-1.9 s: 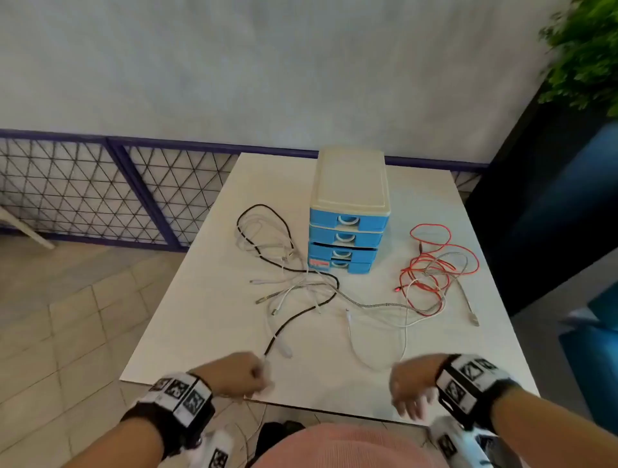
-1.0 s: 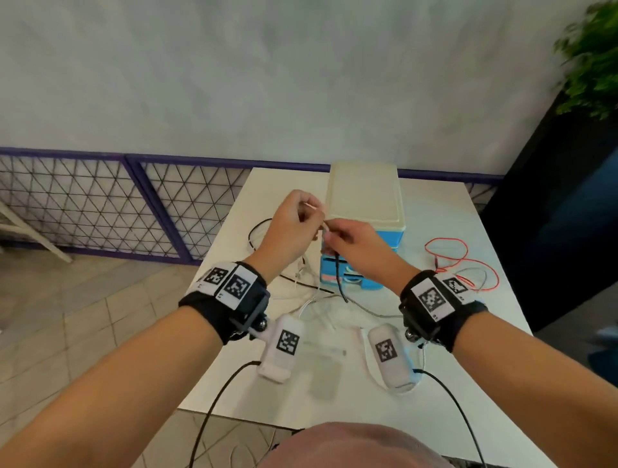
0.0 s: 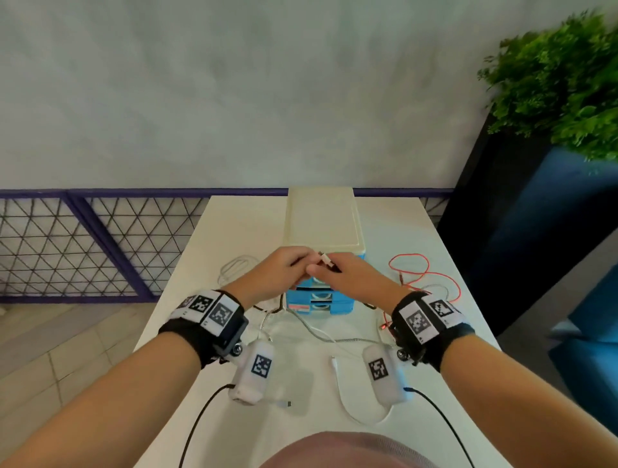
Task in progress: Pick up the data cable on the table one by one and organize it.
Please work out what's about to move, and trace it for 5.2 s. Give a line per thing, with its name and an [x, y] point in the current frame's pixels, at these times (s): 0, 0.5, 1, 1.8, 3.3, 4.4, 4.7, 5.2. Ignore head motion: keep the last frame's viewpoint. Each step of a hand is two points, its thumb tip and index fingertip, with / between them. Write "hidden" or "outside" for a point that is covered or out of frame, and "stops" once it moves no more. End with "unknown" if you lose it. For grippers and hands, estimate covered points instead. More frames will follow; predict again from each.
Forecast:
black data cable: [285, 297] [306, 261] [259, 307] [254, 313] [306, 317] [254, 315] [263, 314] [251, 332]
bunch of mostly white and gray data cables: [309, 328] [309, 328] [309, 328] [309, 328] [308, 298] [318, 315] [317, 296] [329, 300]
left hand: [317, 254]/[320, 272] [262, 313]/[261, 327] [301, 248]/[301, 259] [185, 249]/[184, 246] [314, 295]/[311, 286] [298, 341]/[298, 342] [311, 261]/[307, 258] [252, 364]/[257, 371]
right hand: [307, 267]/[323, 279] [390, 180]/[388, 197] [311, 240]/[316, 255] [283, 247]/[286, 227] [324, 238]/[314, 247] [336, 246]/[324, 265] [308, 238]/[293, 245] [331, 241]/[317, 251]

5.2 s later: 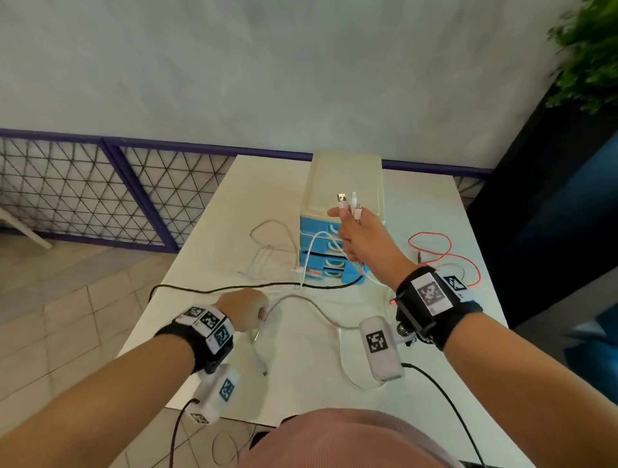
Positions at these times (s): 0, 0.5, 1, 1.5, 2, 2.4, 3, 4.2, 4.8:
black data cable: [256, 286] [284, 278] [277, 280] [251, 282] [276, 272] [275, 271] [318, 250] [313, 174] [250, 210]
bunch of mostly white and gray data cables: [333, 262] [327, 264] [320, 259] [349, 267] [339, 258] [321, 245] [341, 230] [332, 166] [283, 211]
left hand: [256, 317]/[260, 324] [265, 295]/[267, 297] [299, 254]/[291, 246] [251, 355]/[258, 356] [313, 235]/[311, 230] [314, 175]/[319, 189] [321, 262]/[315, 265] [288, 237]/[284, 243] [183, 154]/[180, 150]
right hand: [343, 206]/[329, 215] [321, 215]/[310, 229] [314, 212]/[303, 227] [341, 212]/[331, 225] [329, 214]/[313, 220] [312, 187]/[301, 212] [379, 122]/[369, 137] [374, 138]/[387, 155] [316, 233]/[338, 233]

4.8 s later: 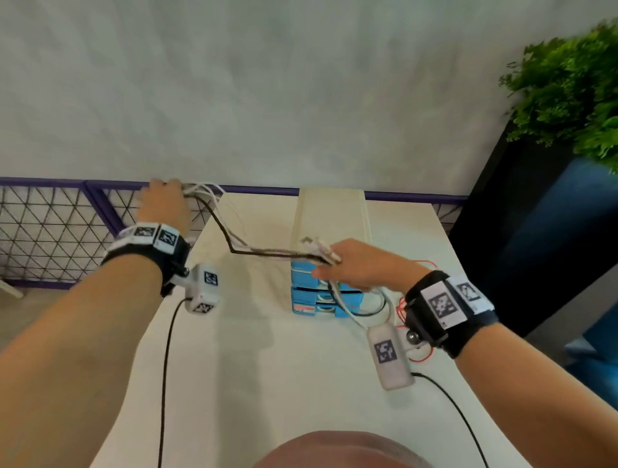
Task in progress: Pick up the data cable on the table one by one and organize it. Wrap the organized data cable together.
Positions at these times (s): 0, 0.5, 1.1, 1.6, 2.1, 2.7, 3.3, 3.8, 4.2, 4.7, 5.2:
black data cable: [246, 252] [289, 312] [298, 315] [303, 317] [297, 322] [206, 314] [225, 306] [234, 308] [222, 313] [208, 311] [197, 311]
red data cable: [410, 314] [410, 314] [410, 314] [410, 314] [410, 314] [410, 314] [428, 292] [434, 290] [402, 303] [412, 300] [433, 278]
bunch of mostly white and gray data cables: [280, 253] [318, 315] [329, 302] [329, 298] [331, 294] [350, 291] [355, 292] [353, 298] [343, 298] [341, 286] [341, 282]
left hand: [179, 200]/[176, 196] [286, 233]/[298, 239] [336, 218]/[343, 226] [329, 222]/[335, 236] [321, 230]/[325, 221] [357, 253]/[366, 265] [364, 258]/[372, 271] [361, 260]/[367, 274] [349, 260]/[355, 275] [342, 244]/[350, 257] [351, 234]/[363, 236]
right hand: [313, 273]/[335, 272] [318, 259]/[307, 269] [317, 248]/[315, 257] [314, 247]/[307, 258] [322, 232]/[311, 247] [374, 223]/[349, 232] [399, 321]/[390, 316] [384, 328]/[386, 332] [399, 270]/[401, 267] [348, 242]/[345, 248] [340, 222]/[318, 234]

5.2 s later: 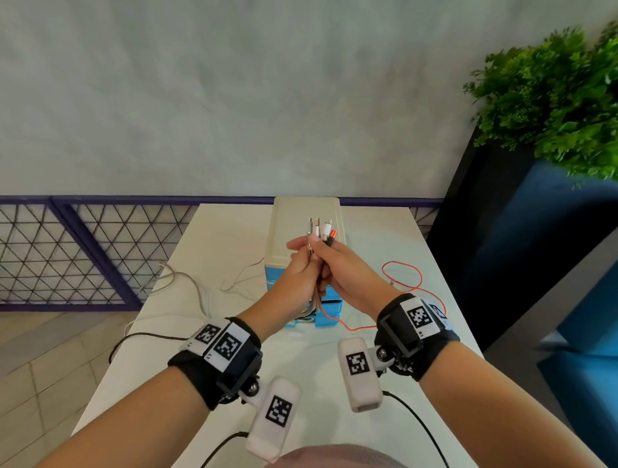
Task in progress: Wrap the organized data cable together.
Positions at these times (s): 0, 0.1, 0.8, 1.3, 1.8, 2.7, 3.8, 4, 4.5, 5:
red data cable: [401, 288] [401, 287] [314, 353] [318, 350] [304, 341] [371, 325] [237, 292] [259, 319] [238, 285] [243, 282]
bunch of mostly white and gray data cables: [313, 294] [314, 292] [330, 272] [313, 296] [285, 284] [370, 350] [296, 330] [302, 321] [340, 250] [349, 272]
left hand: [320, 245]/[333, 247] [321, 246]/[336, 253] [333, 297]/[321, 311] [249, 321]/[240, 335] [210, 283]/[197, 284] [349, 338]/[348, 330] [223, 264]/[223, 257] [279, 251]/[290, 274] [352, 263]/[353, 283] [328, 275]/[322, 302]
right hand: [309, 233]/[288, 247] [313, 230]/[292, 247] [355, 177]/[343, 197] [343, 190]/[339, 210] [323, 212]/[324, 233] [369, 258]/[366, 281] [295, 241]/[289, 263] [308, 230]/[302, 249] [335, 197]/[320, 219] [385, 189]/[374, 204]

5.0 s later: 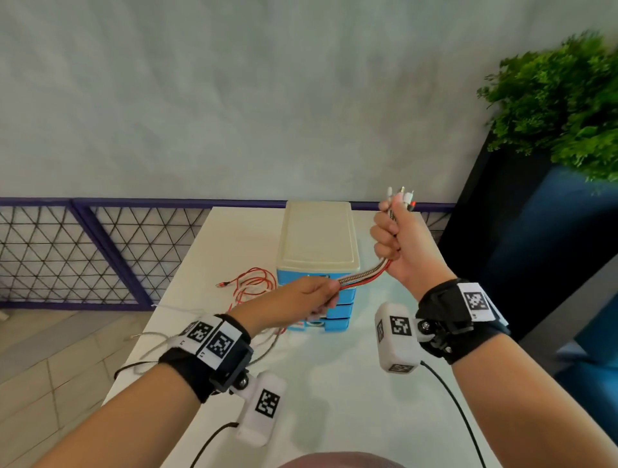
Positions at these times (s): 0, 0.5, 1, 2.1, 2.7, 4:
red data cable: [256, 285] [269, 310] [274, 318] hidden hidden hidden
bunch of mostly white and gray data cables: [361, 277] [367, 285] [351, 286] [358, 304] [341, 307] [345, 302]
left hand: [340, 280]/[333, 306] [341, 275]/[328, 299] [329, 262]/[306, 296] [350, 286]/[322, 285] [329, 280]/[304, 313] [326, 288]/[316, 312]
right hand: [397, 194]/[386, 209] [376, 199]/[363, 206] [361, 212]/[358, 230] [327, 247]/[306, 247] [313, 276]/[300, 282] [319, 283]/[307, 282]

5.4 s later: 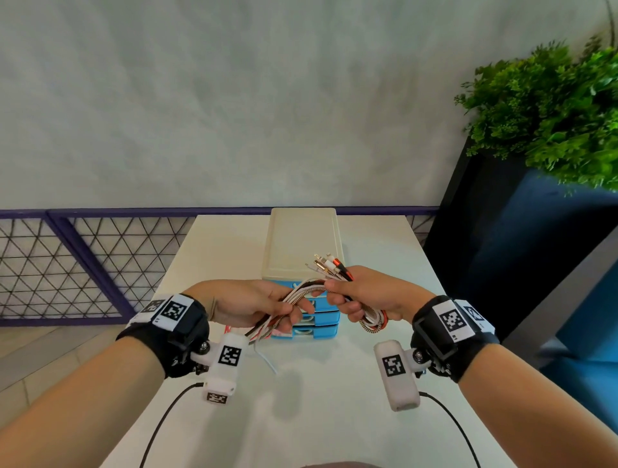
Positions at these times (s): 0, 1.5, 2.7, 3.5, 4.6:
bunch of mostly white and gray data cables: [317, 290] [341, 274] [351, 284] [347, 287] [337, 297]
left hand: [295, 309]/[311, 310] [344, 283]/[336, 297] [314, 304]/[308, 330] [328, 278]/[314, 324] [331, 269]/[305, 277]
right hand: [322, 282]/[317, 292] [328, 239]/[325, 255] [411, 189]/[395, 212] [386, 192]/[375, 214] [318, 248]/[287, 285]

